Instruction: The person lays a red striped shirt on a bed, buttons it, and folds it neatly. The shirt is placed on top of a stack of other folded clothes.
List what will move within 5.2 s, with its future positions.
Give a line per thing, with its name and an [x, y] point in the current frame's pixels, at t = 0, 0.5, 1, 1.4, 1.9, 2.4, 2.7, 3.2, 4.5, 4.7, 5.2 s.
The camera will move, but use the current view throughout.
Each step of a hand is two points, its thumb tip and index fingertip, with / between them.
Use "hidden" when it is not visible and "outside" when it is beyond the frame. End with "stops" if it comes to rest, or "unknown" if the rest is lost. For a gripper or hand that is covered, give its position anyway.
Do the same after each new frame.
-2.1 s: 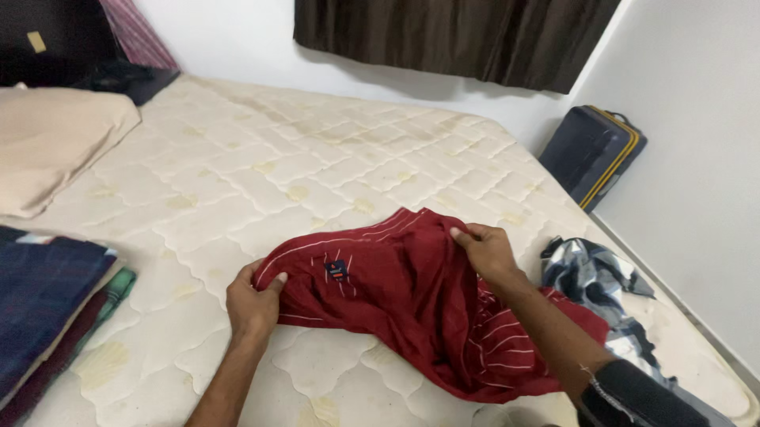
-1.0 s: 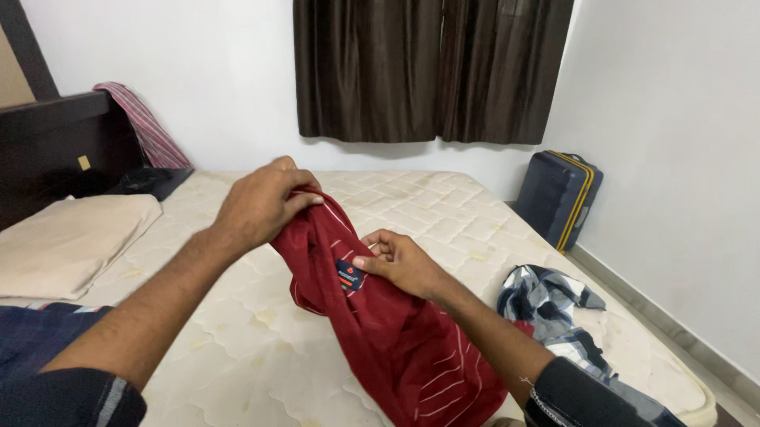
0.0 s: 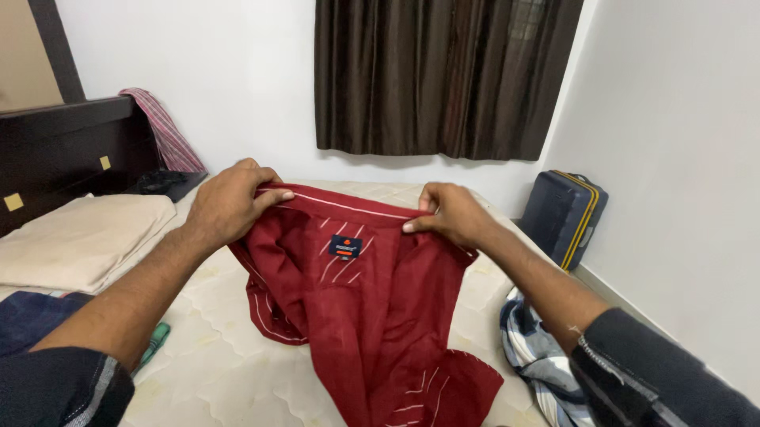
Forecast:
red striped shirt: [368, 302] [374, 231] [371, 210] [358, 303] [366, 290] [366, 232] [377, 204] [337, 282] [335, 307] [337, 310] [335, 318]
left hand: [291, 196]/[275, 193] [281, 92]/[253, 94] [268, 28]/[242, 30] [329, 183]/[330, 198] [345, 282]/[328, 263] [252, 85]/[258, 83] [264, 45]/[260, 45] [255, 200]/[256, 212] [345, 374]/[330, 347] [335, 379]/[331, 348] [334, 371]/[333, 351]
right hand: [407, 230]/[430, 217] [432, 119]/[445, 110] [494, 53]/[476, 54] [406, 168]/[399, 167] [414, 171]/[408, 165] [458, 130]/[456, 124] [502, 59]/[504, 49] [412, 204]/[404, 198] [357, 354]/[360, 340] [394, 331]/[406, 307] [414, 350]/[437, 343]

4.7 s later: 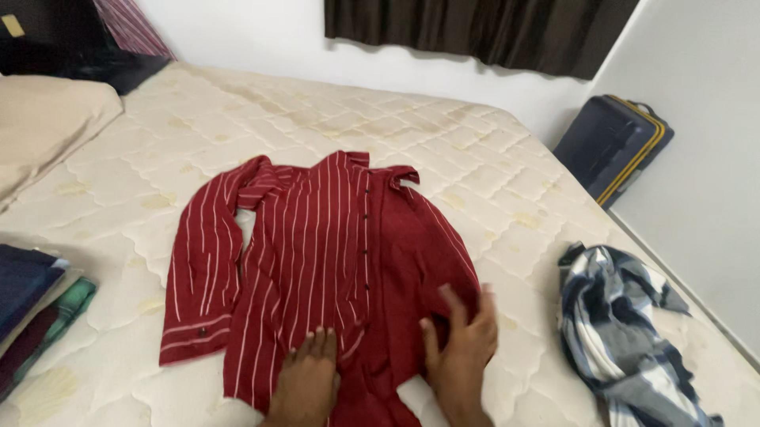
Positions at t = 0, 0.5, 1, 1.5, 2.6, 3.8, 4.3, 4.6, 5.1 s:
red striped shirt: [338, 279] [336, 289] [335, 289] [329, 293] [331, 302] stops
left hand: [332, 373]/[327, 327] [332, 370]/[331, 337] [307, 389]/[306, 369] [283, 337]/[269, 332] [315, 408]/[321, 409] [358, 413]/[356, 411] [366, 409]/[365, 411] [357, 401]/[362, 400] [359, 404]/[365, 404]
right hand: [423, 320]/[445, 288] [447, 343]/[477, 331] [439, 375]/[458, 380] [443, 307]/[446, 284] [376, 394]/[372, 413] [374, 395]/[377, 403] [374, 406]/[373, 411] [378, 407]/[366, 402] [373, 410]/[367, 408]

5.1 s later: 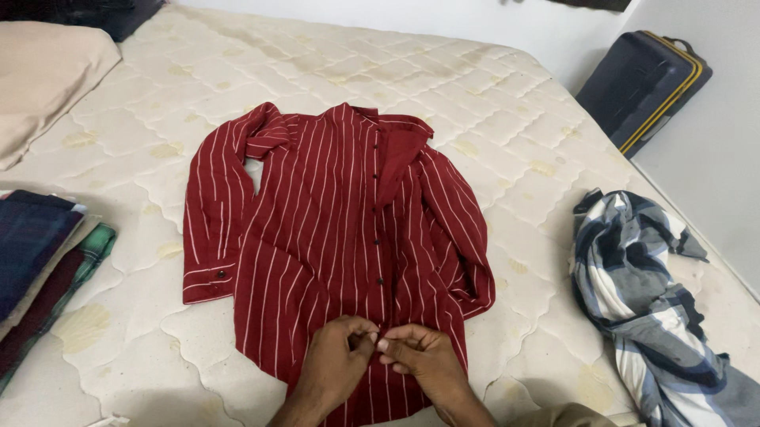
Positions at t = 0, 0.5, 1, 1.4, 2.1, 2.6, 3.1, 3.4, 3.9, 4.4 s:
left hand: [373, 334]/[379, 335] [372, 328]/[379, 338] [381, 356]/[384, 358] [368, 319]/[370, 304] [383, 312]/[375, 308] [374, 314]/[379, 307] [393, 300]/[393, 302] [391, 298]/[393, 301] [384, 295]/[390, 297] [385, 289]/[390, 289]
right hand: [386, 341]/[380, 339] [386, 337]/[380, 339] [385, 327]/[391, 340] [387, 323]/[399, 286] [397, 298]/[397, 303] [397, 304]/[393, 311] [406, 301]/[404, 304] [407, 300]/[399, 301] [398, 302]/[393, 301] [396, 299]/[392, 300]

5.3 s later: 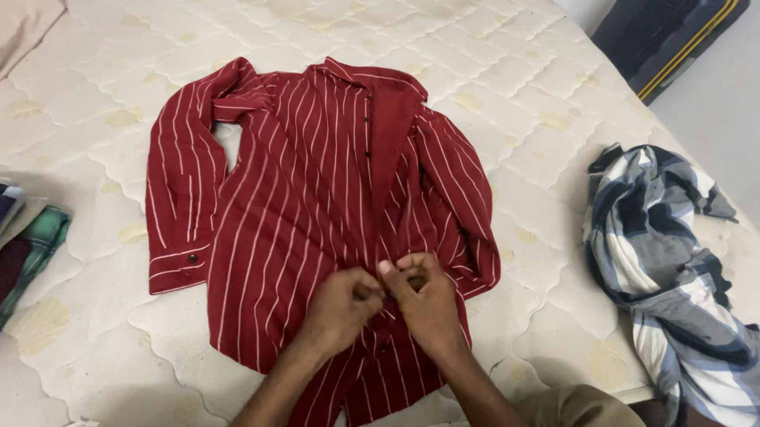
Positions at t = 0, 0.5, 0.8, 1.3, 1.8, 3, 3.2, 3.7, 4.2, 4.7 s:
red striped shirt: [328, 222] [328, 227] [328, 231] [329, 234] [330, 240] [329, 243] [328, 244] [329, 256] [330, 246] [327, 247]
left hand: [381, 304]/[381, 301] [373, 275]/[372, 247] [372, 278]/[371, 259] [356, 302]/[374, 284] [365, 316]/[366, 300] [358, 293]/[365, 291] [358, 302]/[368, 293] [306, 297]/[316, 296] [359, 297]/[364, 284] [362, 298]/[370, 288]
right hand: [386, 272]/[394, 275] [407, 273]/[399, 267] [398, 263]/[390, 279] [384, 282]/[386, 289] [388, 274]/[385, 282] [391, 276]/[391, 280] [394, 279]/[398, 283] [416, 281]/[419, 288] [373, 299]/[370, 300] [385, 302]/[377, 298]

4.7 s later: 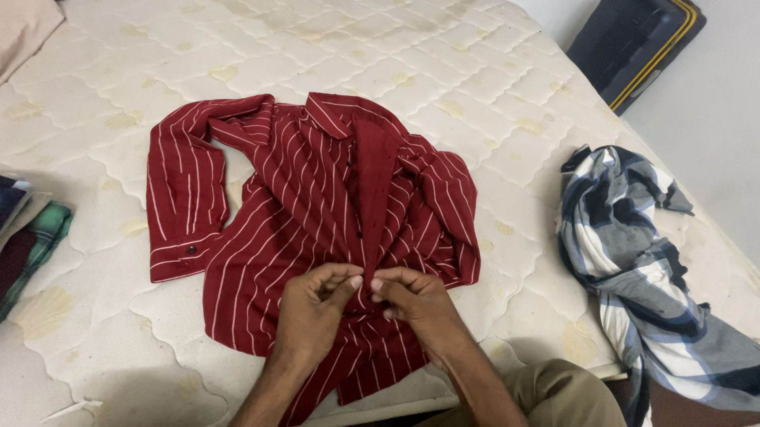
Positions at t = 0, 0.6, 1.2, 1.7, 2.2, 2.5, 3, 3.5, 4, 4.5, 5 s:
left hand: [355, 281]/[363, 272] [357, 283]/[362, 278] [361, 282]/[363, 287] [357, 283]/[366, 295] [384, 336]/[373, 331] [374, 286]/[356, 277] [363, 292]/[357, 283] [356, 284]/[354, 281] [363, 278]/[358, 266] [370, 277]/[372, 264] [370, 272]/[377, 264]
right hand: [376, 284]/[369, 281] [368, 286]/[366, 287] [371, 284]/[367, 284] [378, 281]/[368, 288] [374, 279]/[385, 279] [390, 276]/[389, 275] [391, 269]/[387, 269] [395, 262]/[387, 273] [391, 274]/[391, 276] [379, 276]/[379, 277] [384, 274]/[378, 272]

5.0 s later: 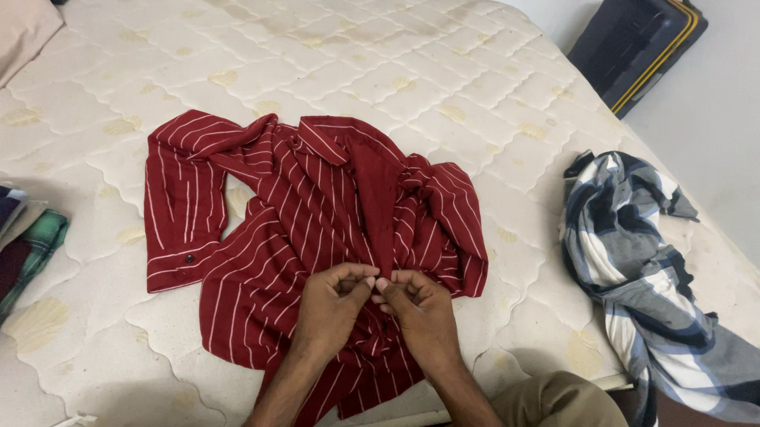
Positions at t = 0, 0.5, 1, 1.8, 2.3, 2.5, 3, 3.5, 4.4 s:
left hand: [369, 281]/[377, 273] [370, 279]/[377, 269] [369, 279]/[374, 275] [371, 287]/[361, 278] [371, 289]/[366, 277] [376, 312]/[376, 296] [364, 293]/[356, 282] [367, 304]/[352, 267] [357, 289]/[355, 282]
right hand: [384, 283]/[378, 281] [389, 282]/[379, 278] [375, 287]/[374, 285] [378, 287]/[376, 283] [386, 287]/[376, 290] [389, 274]/[387, 289] [389, 286]/[411, 269] [386, 291]/[393, 284] [393, 281]/[398, 289]

